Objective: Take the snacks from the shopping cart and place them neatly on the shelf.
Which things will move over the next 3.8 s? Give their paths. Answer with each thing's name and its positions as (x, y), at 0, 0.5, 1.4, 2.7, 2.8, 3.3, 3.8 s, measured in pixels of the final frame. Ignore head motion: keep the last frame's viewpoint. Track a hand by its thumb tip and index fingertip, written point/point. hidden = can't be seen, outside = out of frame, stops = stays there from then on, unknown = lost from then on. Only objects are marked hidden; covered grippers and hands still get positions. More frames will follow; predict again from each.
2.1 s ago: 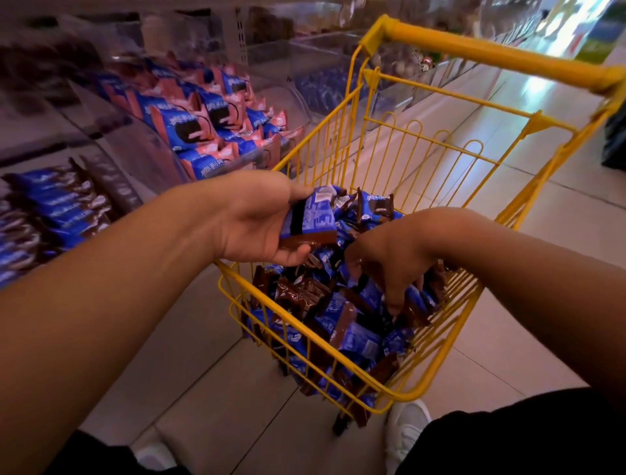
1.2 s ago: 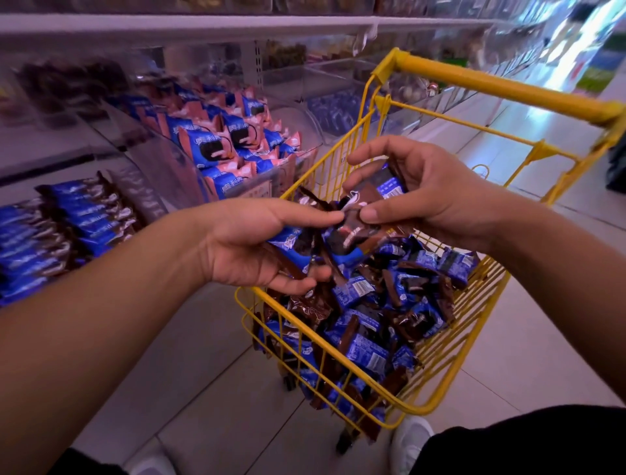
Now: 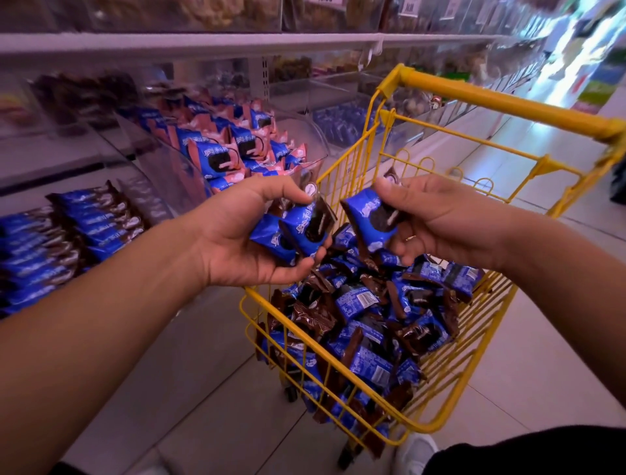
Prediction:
blue and brown snack packet: (272, 235) (260, 244) outside hidden hidden hidden hidden
blue and brown snack packet: (308, 223) (287, 243) outside hidden hidden hidden hidden
blue and brown snack packet: (373, 215) (325, 224) outside hidden hidden hidden hidden
left hand: (310, 209)/(328, 226) (321, 245)/(344, 233) outside outside outside (327, 296)/(313, 275) (322, 330)/(323, 319)
right hand: (374, 192)/(365, 220) (338, 237)/(325, 209) outside outside outside (398, 326)/(372, 274) (413, 318)/(382, 280)

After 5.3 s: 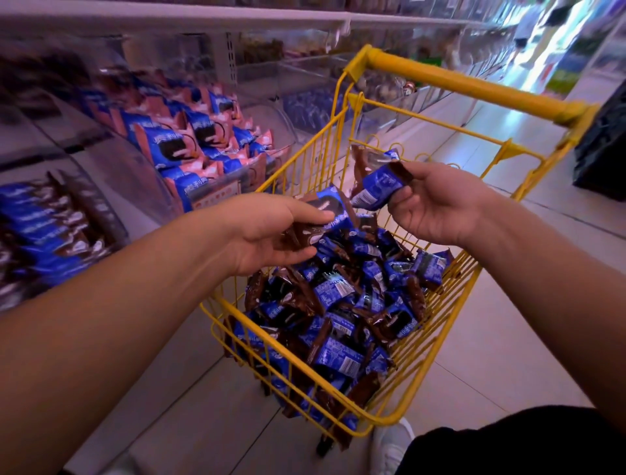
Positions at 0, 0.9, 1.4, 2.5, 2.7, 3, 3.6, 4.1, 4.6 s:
blue and brown snack packet: (323, 217) (305, 230) (287, 217) (285, 223) (284, 225) (277, 188) (258, 174) (68, 183) outside
blue and brown snack packet: (379, 182) (343, 140) (347, 172) (336, 205) (326, 217) (349, 154) (305, 184) (121, 233) outside
blue and brown snack packet: hidden (340, 197) (317, 196) hidden hidden (372, 161) (261, 175) (109, 194) outside
left hand: (336, 224)/(331, 214) (340, 204)/(339, 189) (303, 163)/(313, 176) (298, 251)/(313, 222) (302, 257)/(320, 211) (275, 224)/(286, 165) (289, 219)/(283, 157) (79, 231)/(99, 171) outside
right hand: (387, 167)/(380, 174) (359, 148)/(342, 150) (359, 166)/(340, 176) (350, 220)/(332, 191) (336, 220)/(320, 200) (379, 143)/(363, 145) (312, 197)/(317, 155) (116, 291)/(111, 195) outside

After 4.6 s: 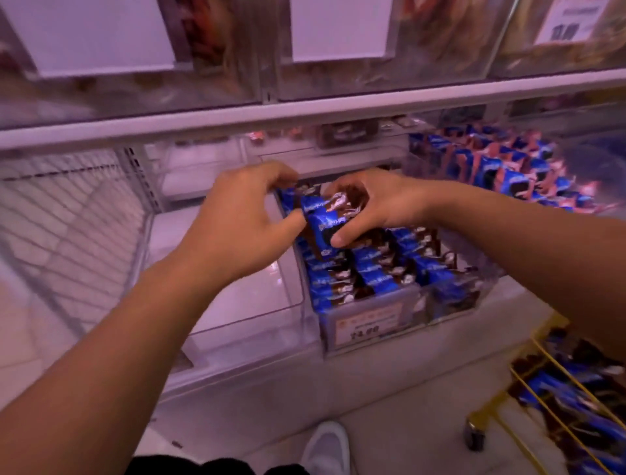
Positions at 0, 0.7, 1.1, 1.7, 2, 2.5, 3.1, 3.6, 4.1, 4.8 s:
blue and brown snack packet: (331, 225) (319, 232) hidden hidden hidden hidden hidden hidden hidden hidden
left hand: (301, 213)/(301, 187) (307, 219)/(296, 241) (388, 214)/(379, 226) (618, 399)/(595, 351) (559, 362)/(561, 336) outside outside outside outside outside
right hand: (333, 245)/(325, 216) (311, 250)/(291, 195) (414, 223)/(409, 186) outside outside outside outside outside outside outside

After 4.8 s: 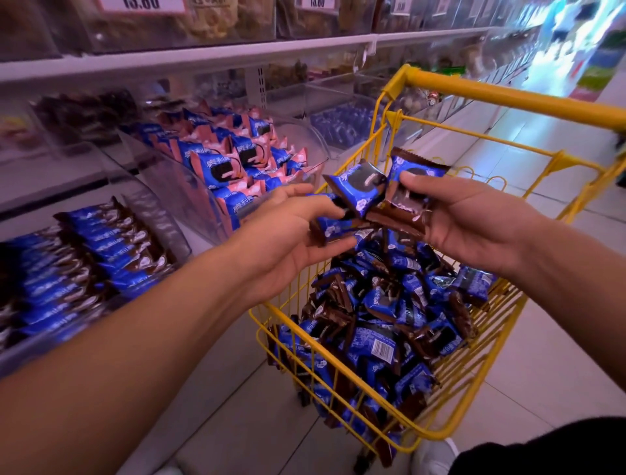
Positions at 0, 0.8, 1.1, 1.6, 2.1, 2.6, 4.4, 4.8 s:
blue and brown snack packet: (335, 225) (330, 230) (319, 210) (290, 180) (29, 247) outside hidden hidden
blue and brown snack packet: (358, 188) (337, 201) (344, 189) (319, 185) (70, 238) outside hidden hidden
blue and brown snack packet: (411, 186) (385, 228) (366, 220) (342, 210) (103, 266) outside hidden hidden
left hand: (346, 212)/(328, 186) (349, 214)/(337, 191) (332, 170)/(336, 175) (321, 194)/(315, 161) (11, 275)/(30, 255) outside (336, 331)/(333, 305) (342, 324)/(337, 319)
right hand: (401, 183)/(373, 181) (388, 233)/(372, 196) (374, 229)/(370, 179) (348, 224)/(346, 163) (112, 295)/(102, 239) outside (409, 282)/(394, 233) (396, 284)/(381, 237)

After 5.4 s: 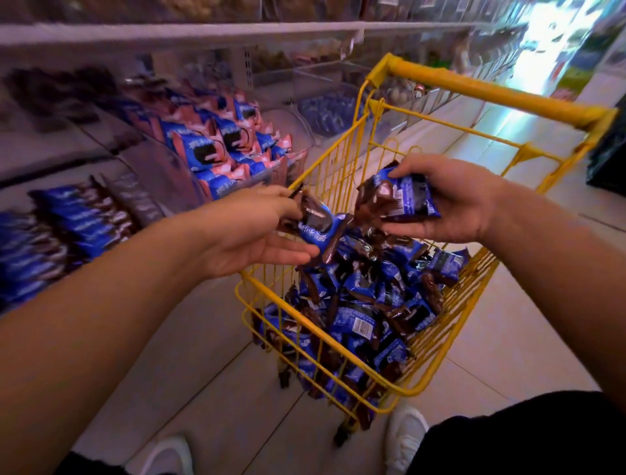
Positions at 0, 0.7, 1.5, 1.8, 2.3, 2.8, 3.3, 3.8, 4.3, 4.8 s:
blue and brown snack packet: (319, 225) (299, 208) (300, 225) (296, 218) (285, 222) (289, 217) (285, 223) (183, 233) outside outside
blue and brown snack packet: (379, 196) (355, 203) (344, 208) (333, 195) (316, 207) (320, 215) (309, 218) (215, 241) outside outside
blue and brown snack packet: (411, 198) (394, 201) (390, 159) (376, 187) (357, 205) (354, 207) (340, 212) (249, 258) outside outside
left hand: (302, 213)/(318, 209) (319, 168)/(329, 200) (333, 199)/(348, 215) (325, 190)/(337, 199) (328, 187)/(349, 206) (338, 187)/(361, 206) (342, 219)/(346, 217) (216, 273)/(239, 254) outside outside
right hand: (385, 182)/(377, 188) (369, 199)/(344, 197) (347, 150)/(350, 150) (375, 141)/(336, 182) (356, 213)/(340, 171) (353, 225)/(334, 177) (359, 226)/(337, 183) (283, 293)/(228, 239) outside (13, 294)/outside

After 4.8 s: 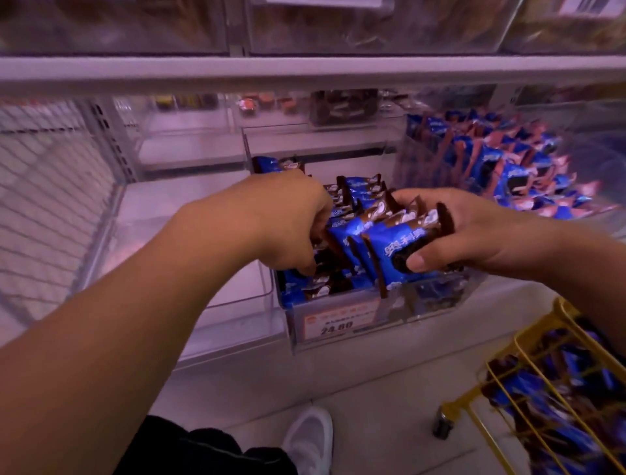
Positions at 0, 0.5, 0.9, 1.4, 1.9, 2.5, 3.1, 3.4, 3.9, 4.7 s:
blue and brown snack packet: (352, 225) (309, 261) (299, 274) (304, 265) (310, 256) (310, 256) (310, 256) hidden hidden hidden
blue and brown snack packet: (377, 235) (324, 270) (316, 285) (306, 283) (322, 282) stops
blue and brown snack packet: (406, 247) (368, 261) (356, 258) (349, 262) (382, 164) (328, 173) (338, 188) (338, 188) (325, 164) (325, 176)
left hand: (318, 273)/(312, 235) (294, 263)/(311, 242) (321, 280)/(304, 258) (311, 293)/(304, 261) (381, 221)/(337, 208) (348, 225)/(352, 184) (313, 221)/(297, 224) (322, 229)/(301, 230) (353, 206)/(296, 181) (341, 215)/(301, 183)
right hand: (409, 276)/(370, 222) (369, 272)/(347, 256) (365, 266)/(351, 249) (358, 285)/(356, 247) (388, 172)/(393, 156) (336, 180)/(340, 161) (344, 206)/(355, 240) (334, 215)/(349, 249) (326, 173)/(331, 168) (341, 169)/(318, 159)

